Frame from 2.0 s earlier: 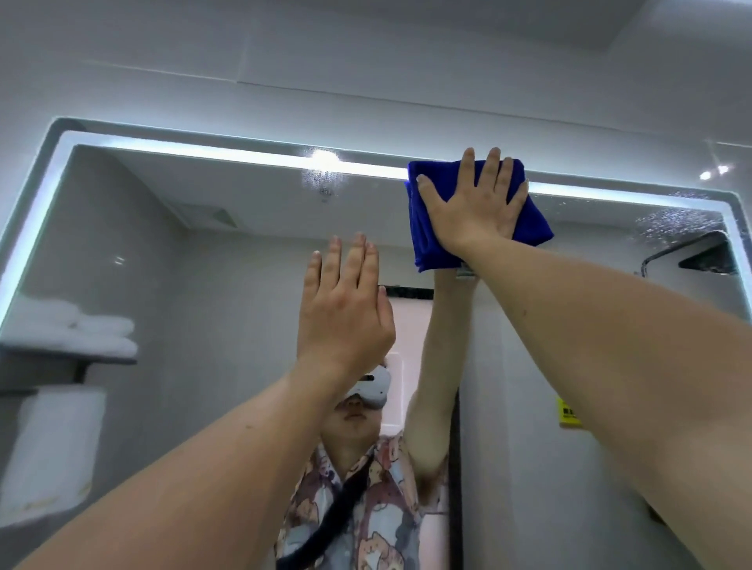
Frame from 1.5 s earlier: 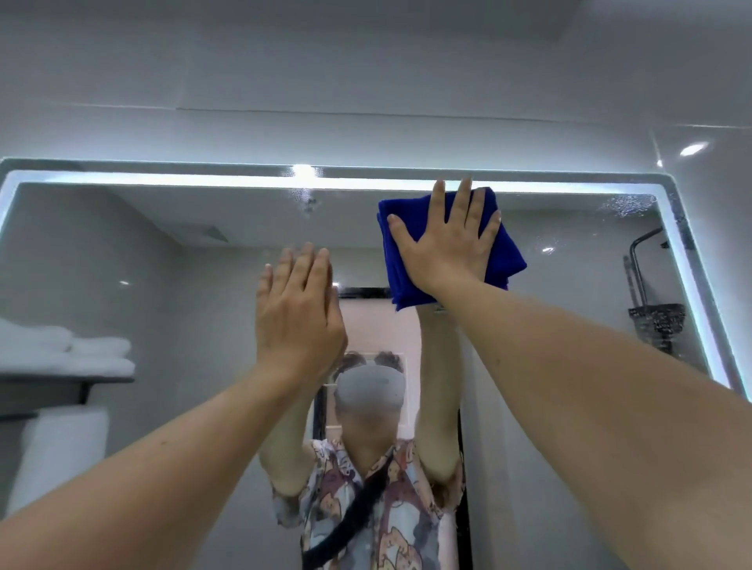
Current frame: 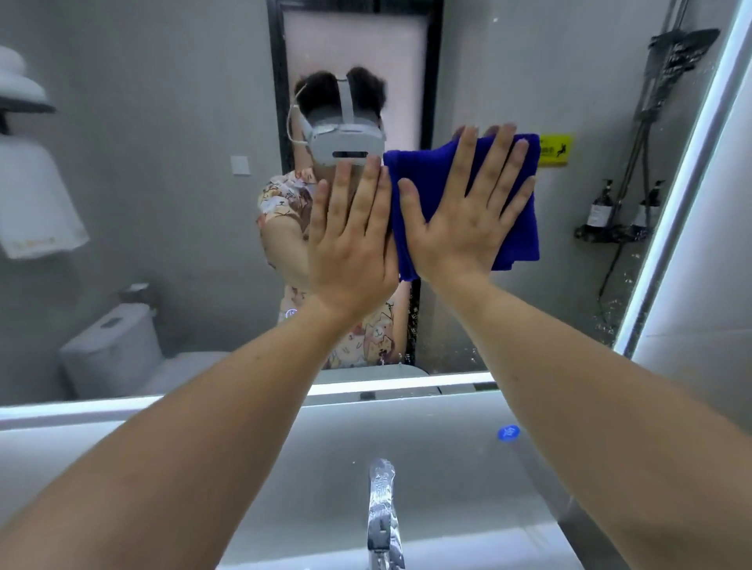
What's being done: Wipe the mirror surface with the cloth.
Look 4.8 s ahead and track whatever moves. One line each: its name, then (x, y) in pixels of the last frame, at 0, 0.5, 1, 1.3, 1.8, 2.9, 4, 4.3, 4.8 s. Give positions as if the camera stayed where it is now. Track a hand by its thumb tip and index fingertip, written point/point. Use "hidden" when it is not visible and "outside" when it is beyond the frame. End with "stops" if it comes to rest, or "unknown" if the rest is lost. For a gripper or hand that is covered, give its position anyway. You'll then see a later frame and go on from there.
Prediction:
folded blue cloth: (463, 206) (453, 297) (443, 331) (431, 364) (434, 388) (523, 336) outside outside outside
left hand: (388, 219)/(373, 169) (383, 308)/(373, 265) (376, 353)/(369, 313) (368, 388)/(362, 347) (366, 424)/(374, 387) (462, 313)/(461, 276) outside outside outside
right hand: (412, 175)/(480, 132) (409, 273)/(462, 240) (400, 308)/(450, 278) (389, 346)/(437, 316) (398, 379)/(436, 347) (484, 306)/(542, 281) outside outside outside

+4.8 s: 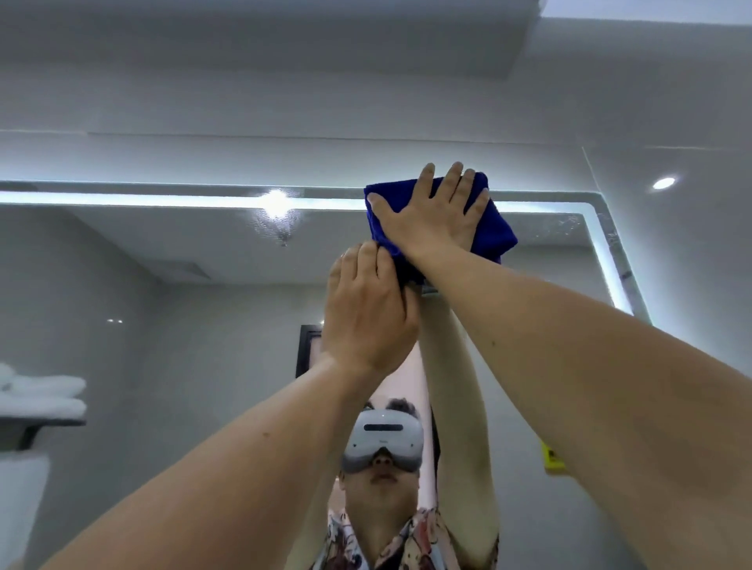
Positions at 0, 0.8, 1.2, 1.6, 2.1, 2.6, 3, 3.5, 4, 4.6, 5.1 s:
folded blue cloth: (437, 226) (558, 236) (569, 274) (596, 359) outside outside outside outside outside outside outside
left hand: (402, 281)/(385, 257) (492, 289)/(470, 252) (490, 291)/(469, 253) (517, 366)/(497, 314) outside/(544, 496) outside outside outside outside outside outside
right hand: (378, 195)/(438, 164) (508, 199)/(546, 172) (515, 236)/(559, 203) (535, 315)/(577, 276) (595, 516)/(633, 452) outside outside outside outside outside outside

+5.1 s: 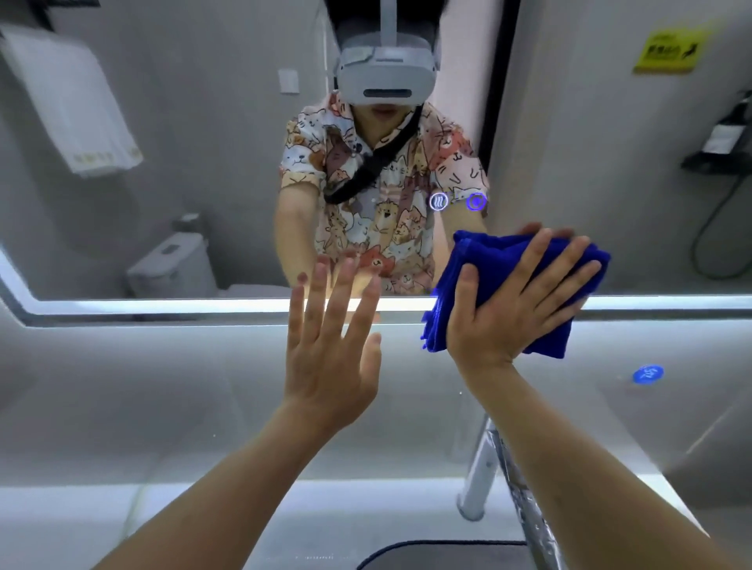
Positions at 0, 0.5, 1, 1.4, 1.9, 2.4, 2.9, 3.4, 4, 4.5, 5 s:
folded blue cloth: (513, 294) (478, 292) (418, 296) (227, 302) (90, 297) (46, 271) outside (26, 143) (247, 153) (369, 148) (500, 155)
left hand: (371, 328)/(366, 271) (335, 336)/(330, 277) (284, 330)/(277, 275) (131, 336)/(110, 279) (7, 329)/outside outside outside outside (150, 168)/(97, 72) (237, 171)/(183, 73) (371, 172)/(336, 77)
right hand: (481, 255)/(550, 235) (446, 258)/(517, 238) (378, 262)/(448, 243) (179, 276)/(236, 242) (37, 277)/(90, 235) outside/(40, 198) outside outside (165, 181)/(130, 95) (297, 193)/(265, 103) (423, 198)/(406, 109)

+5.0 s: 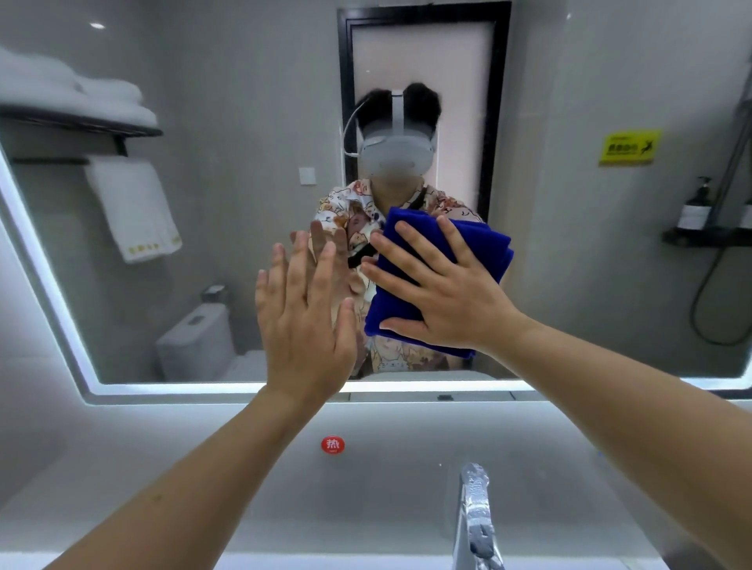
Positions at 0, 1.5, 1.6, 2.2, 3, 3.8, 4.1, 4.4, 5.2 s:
folded blue cloth: (437, 282) outside outside outside (506, 177) (466, 186) (405, 188) (259, 202) (38, 170)
left hand: (345, 298)/(321, 243) (667, 281)/(668, 226) (683, 281)/(688, 224) (666, 222)/(676, 156) (347, 199)/(322, 126) (294, 185)/(266, 113) (247, 188)/(219, 120) (138, 199)/(108, 133) outside
right hand: (385, 311)/(370, 253) (715, 281)/outside (724, 276)/outside outside (454, 132)/(524, 84) (419, 158)/(480, 108) (358, 162)/(418, 113) (208, 182)/(258, 129) outside/(26, 91)

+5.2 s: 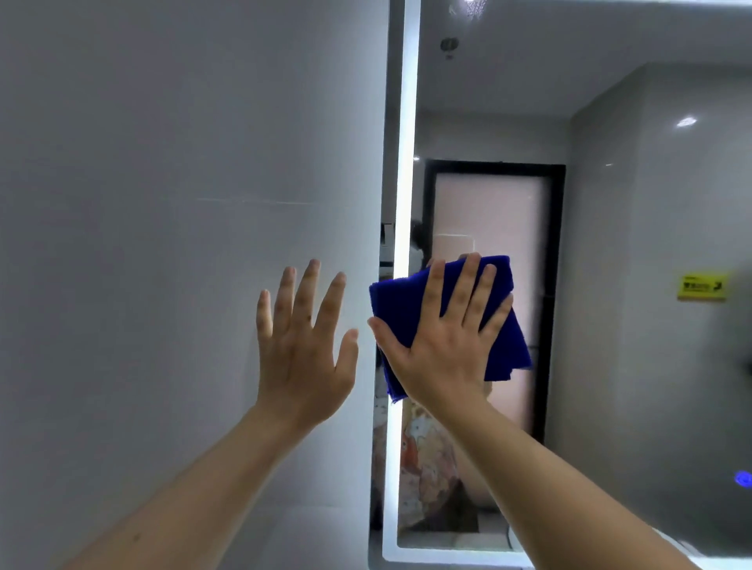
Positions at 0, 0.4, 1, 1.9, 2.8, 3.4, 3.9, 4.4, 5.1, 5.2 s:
folded blue cloth: (448, 326) (443, 248) (508, 211) outside outside outside outside outside outside outside
left hand: (355, 327)/(335, 271) (361, 261)/(347, 201) (436, 224)/(427, 193) (751, 292)/(707, 261) outside outside outside outside outside outside
right hand: (381, 313)/(448, 261) (378, 228)/(443, 180) (444, 208)/(485, 142) (696, 259)/(736, 194) (751, 262)/outside outside outside outside outside outside

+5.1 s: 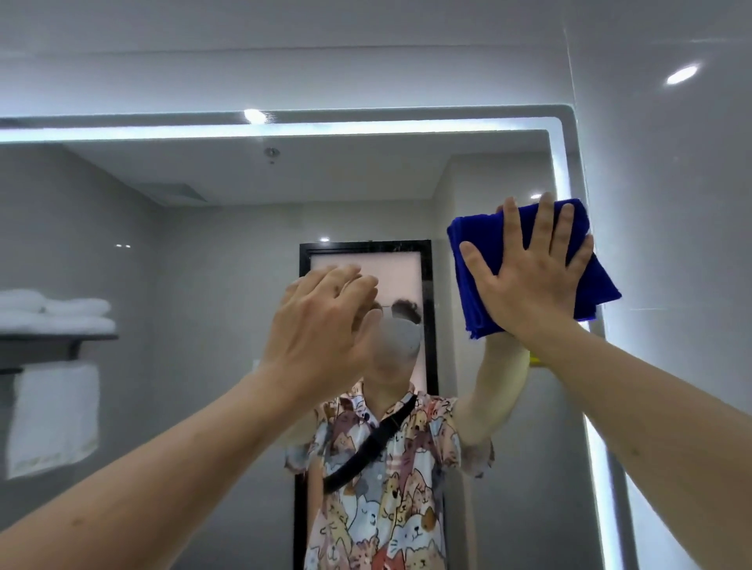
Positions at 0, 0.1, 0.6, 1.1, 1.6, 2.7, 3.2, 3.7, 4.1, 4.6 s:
folded blue cloth: (529, 267) (496, 268) (251, 276) (121, 290) (97, 287) outside outside (99, 184) (154, 187) (193, 182)
left hand: (374, 316)/(365, 288) (357, 316)/(350, 288) (129, 330)/(140, 304) outside outside outside outside outside (0, 315)/(32, 281) (94, 314)/(101, 277)
right hand: (474, 240)/(516, 200) (437, 244)/(482, 202) (180, 265)/(233, 213) (51, 280)/(108, 228) (25, 274)/(84, 224) outside outside (20, 158)/(77, 117) (76, 162)/(129, 119) (119, 161)/(165, 117)

